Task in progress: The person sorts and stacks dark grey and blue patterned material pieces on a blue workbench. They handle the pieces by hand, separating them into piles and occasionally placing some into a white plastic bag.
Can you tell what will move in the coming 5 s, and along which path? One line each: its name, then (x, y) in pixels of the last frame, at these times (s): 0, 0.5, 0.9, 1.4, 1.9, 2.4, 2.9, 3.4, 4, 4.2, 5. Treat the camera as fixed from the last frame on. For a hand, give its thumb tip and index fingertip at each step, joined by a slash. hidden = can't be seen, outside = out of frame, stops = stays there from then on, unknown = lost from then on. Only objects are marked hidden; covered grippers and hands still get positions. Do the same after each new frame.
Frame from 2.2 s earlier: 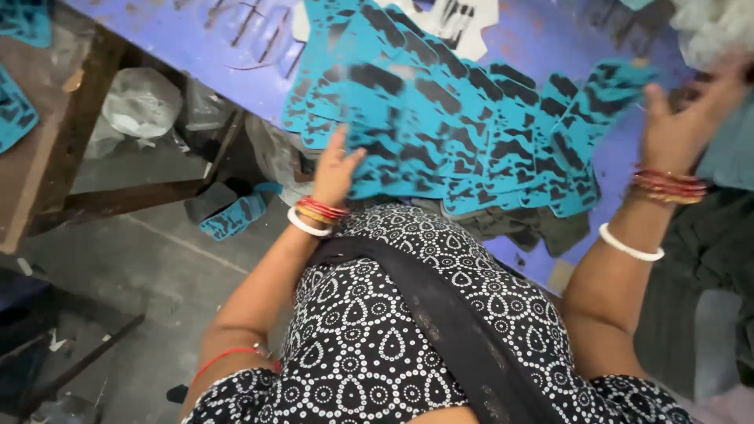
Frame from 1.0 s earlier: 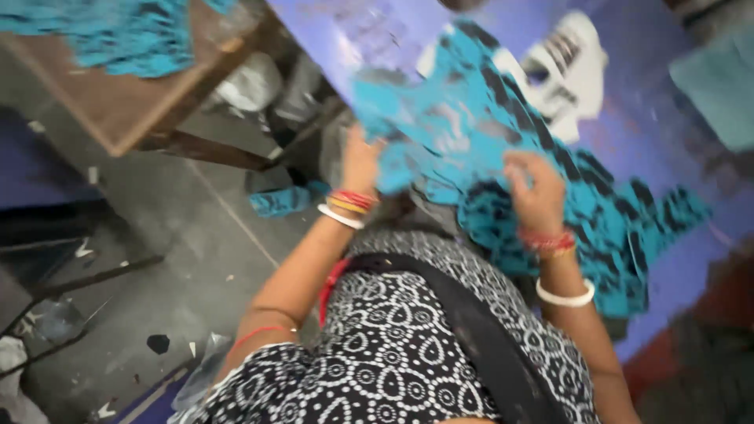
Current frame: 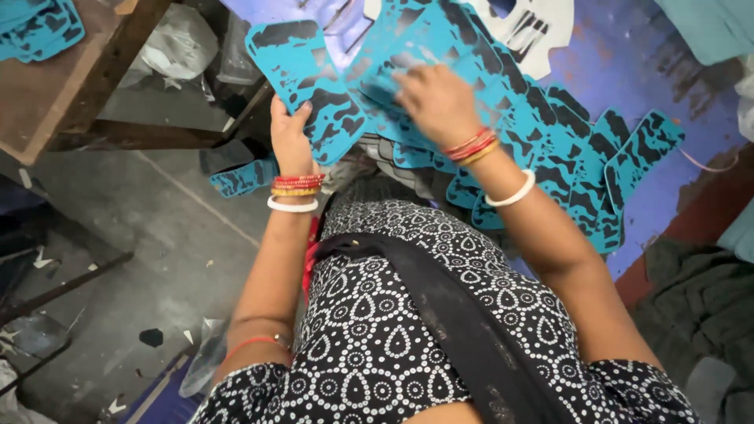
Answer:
stack of blue patterned pieces: (304, 92) (301, 101) (356, 87) (367, 107) (342, 125) (331, 123) (335, 125) (348, 117) (375, 106) (400, 110) (459, 131)
blue patterned piece: (406, 59) (418, 31) (418, 31) (418, 31) hidden hidden hidden hidden hidden hidden hidden
blue patterned piece: hidden hidden (469, 76) (579, 43) hidden hidden hidden hidden hidden hidden hidden
blue patterned piece: hidden hidden hidden hidden (414, 31) (427, 41) (407, 22) hidden hidden hidden hidden
blue patterned piece: hidden hidden hidden hidden hidden hidden hidden (464, 91) (579, 65) (596, 114) hidden
left hand: (307, 107)/(295, 87) (302, 116)/(291, 94) (352, 104)/(352, 85) (363, 123)/(366, 100) (348, 139)/(348, 121) (332, 134)/(332, 117) (335, 126)/(337, 111) (353, 136)/(351, 115) (381, 125)/(379, 103) (401, 125)/(402, 103) (445, 126)/(456, 118)
right hand: (410, 90)/(401, 69) (586, 13)/(585, 14) (437, 146)/(438, 118) (587, 75)/(605, 48) (416, 87)/(409, 54) (456, 10)/outside (404, 69)/(389, 48) (423, 160)/(423, 132) (630, 103)/(629, 78) (622, 160)/(609, 142) (496, 180)/(482, 155)

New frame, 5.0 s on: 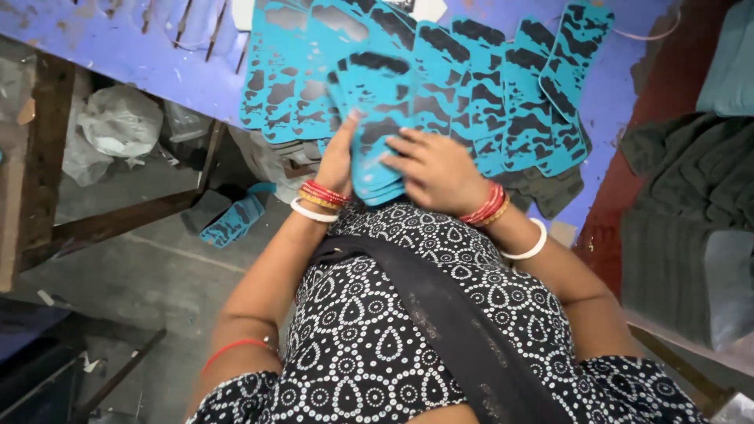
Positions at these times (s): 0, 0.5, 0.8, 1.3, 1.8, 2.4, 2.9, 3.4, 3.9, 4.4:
stack of blue patterned pieces: (375, 124) (337, 125) (334, 125) (333, 132) (282, 129) (292, 127) (274, 123) (252, 133) (265, 119) (298, 121)
blue patterned piece: hidden (447, 86) (445, 115) (497, 68) hidden hidden hidden hidden hidden hidden
blue patterned piece: hidden hidden hidden hidden (367, 80) (337, 67) hidden hidden hidden hidden
blue patterned piece: hidden hidden hidden hidden hidden hidden hidden (353, 64) (407, 28) (458, 2)
left hand: (362, 123)/(372, 112) (341, 139)/(334, 117) (337, 138)/(333, 116) (337, 145)/(335, 124) (295, 146)/(286, 124) (306, 155)/(297, 129) (288, 145)/(279, 126) (249, 142)/(251, 129) (256, 128)/(271, 117) (284, 125)/(298, 116)
right hand: (423, 161)/(400, 142) (473, 102)/(467, 91) (475, 154)/(453, 136) (522, 111)/(526, 109) (380, 133)/(377, 117) (359, 62)/(368, 59) (317, 122)/(327, 99) (373, 67)/(371, 68) (407, 99)/(400, 67) (482, 22)/outside

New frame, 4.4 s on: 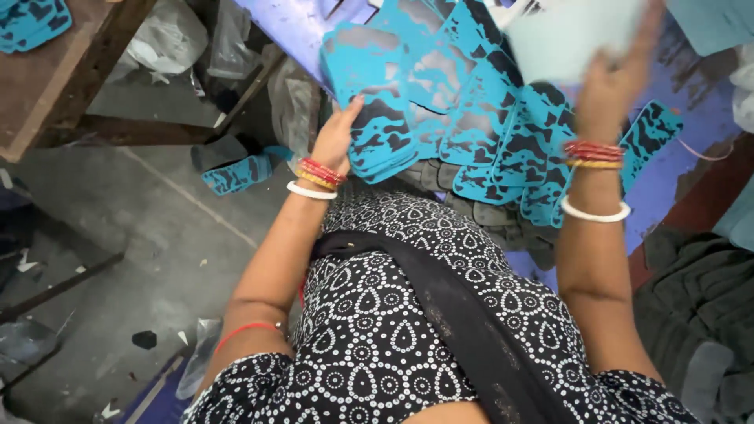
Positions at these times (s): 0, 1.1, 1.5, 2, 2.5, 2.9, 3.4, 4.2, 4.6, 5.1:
stack of blue patterned pieces: (371, 100) (286, 94) (294, 103) (289, 105) (308, 103) (446, 88) (443, 103) (432, 101) (397, 101) (396, 103)
blue patterned piece: (647, 139) (647, 139) (647, 139) (647, 139) (647, 139) (647, 139) outside outside outside outside
blue patterned piece: hidden hidden hidden hidden hidden hidden hidden (495, 59) (506, 66) (635, 70)
left hand: (358, 99)/(372, 95) (276, 100)/(280, 83) (285, 109)/(290, 92) (306, 131)/(296, 101) (320, 128)/(312, 99) (444, 112)/(442, 77) (442, 124)/(440, 94) (429, 120)/(429, 95) (402, 130)/(400, 104) (401, 133)/(400, 107)
right hand: (585, 62)/(624, 19) (402, 125)/(391, 92) outside (372, 123)/(365, 99) unknown

